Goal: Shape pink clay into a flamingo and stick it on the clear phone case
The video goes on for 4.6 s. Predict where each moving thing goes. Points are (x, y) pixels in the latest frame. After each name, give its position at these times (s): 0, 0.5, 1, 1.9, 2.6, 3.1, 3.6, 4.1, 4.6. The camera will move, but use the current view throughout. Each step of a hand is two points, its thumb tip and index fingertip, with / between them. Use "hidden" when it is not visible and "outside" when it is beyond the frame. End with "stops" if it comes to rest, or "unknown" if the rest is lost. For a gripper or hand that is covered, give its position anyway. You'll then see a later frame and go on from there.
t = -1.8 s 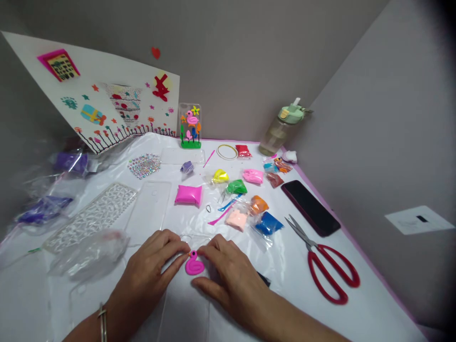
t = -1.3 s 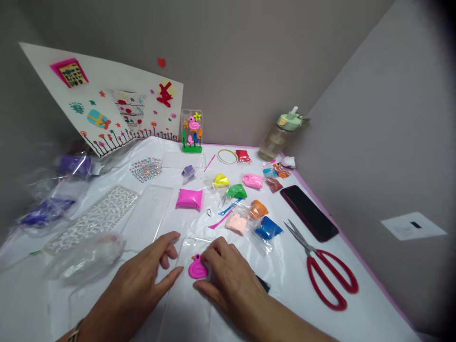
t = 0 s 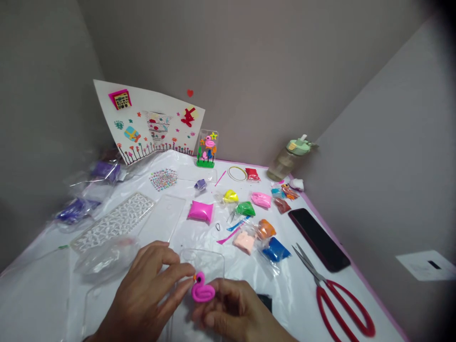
clear phone case with pink clay flamingo: (199, 298) (197, 302) (199, 301) (198, 301) (198, 301) (201, 296) (204, 294) stops
left hand: (183, 277)/(191, 275) (182, 279)/(193, 279) (183, 279)/(194, 279) (183, 280)/(193, 285) (183, 278)/(194, 279) (180, 273)/(181, 259) (184, 275)/(183, 257) (187, 294)/(188, 284) (188, 292)/(182, 260)
right hand: (201, 326)/(195, 317) (200, 333)/(194, 322) (202, 331)/(195, 322) (202, 330)/(194, 318) (201, 327)/(193, 317) (204, 314)/(199, 301) (204, 307)/(202, 306) (212, 305)/(199, 304) (210, 305)/(197, 306)

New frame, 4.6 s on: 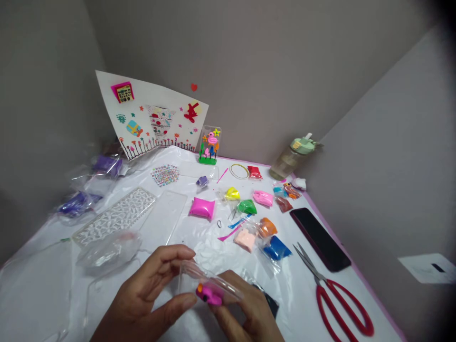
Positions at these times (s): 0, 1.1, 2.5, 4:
clear phone case with pink clay flamingo: (208, 289) (207, 290) (195, 283) (208, 263)
left hand: (190, 288)/(184, 256) (195, 285)/(188, 262) (185, 247)/(186, 242) (193, 261)/(193, 251)
right hand: (212, 301)/(199, 301) (210, 304)/(197, 298) (233, 271)/(222, 259) (220, 275)/(218, 273)

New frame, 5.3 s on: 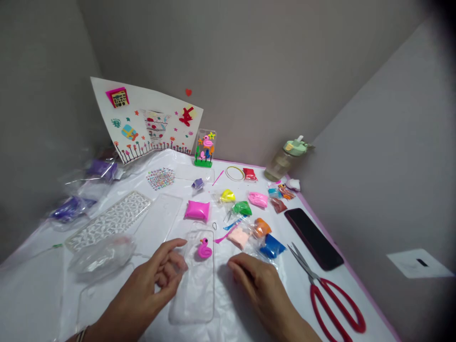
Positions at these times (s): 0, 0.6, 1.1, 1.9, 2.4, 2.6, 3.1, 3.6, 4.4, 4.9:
clear phone case with pink clay flamingo: (196, 272) (198, 274) (199, 288) (202, 294) (202, 295) (202, 295) (203, 296) stops
left hand: (183, 272)/(184, 247) (187, 274)/(188, 277) (199, 291)/(205, 279) (201, 301)/(211, 284) (202, 307)/(211, 291) (203, 309)/(212, 291) (204, 309)/(211, 300) (204, 308)/(209, 298) (204, 309)/(212, 290) (204, 311)/(212, 297)
right hand: (235, 263)/(232, 278) (216, 283)/(222, 264) (226, 281)/(219, 272) (223, 286)/(215, 284) (223, 291)/(215, 288) (222, 294)/(214, 286) (222, 293)/(215, 291) (222, 295)/(215, 288) (221, 294)/(215, 288) (225, 293)/(217, 290)

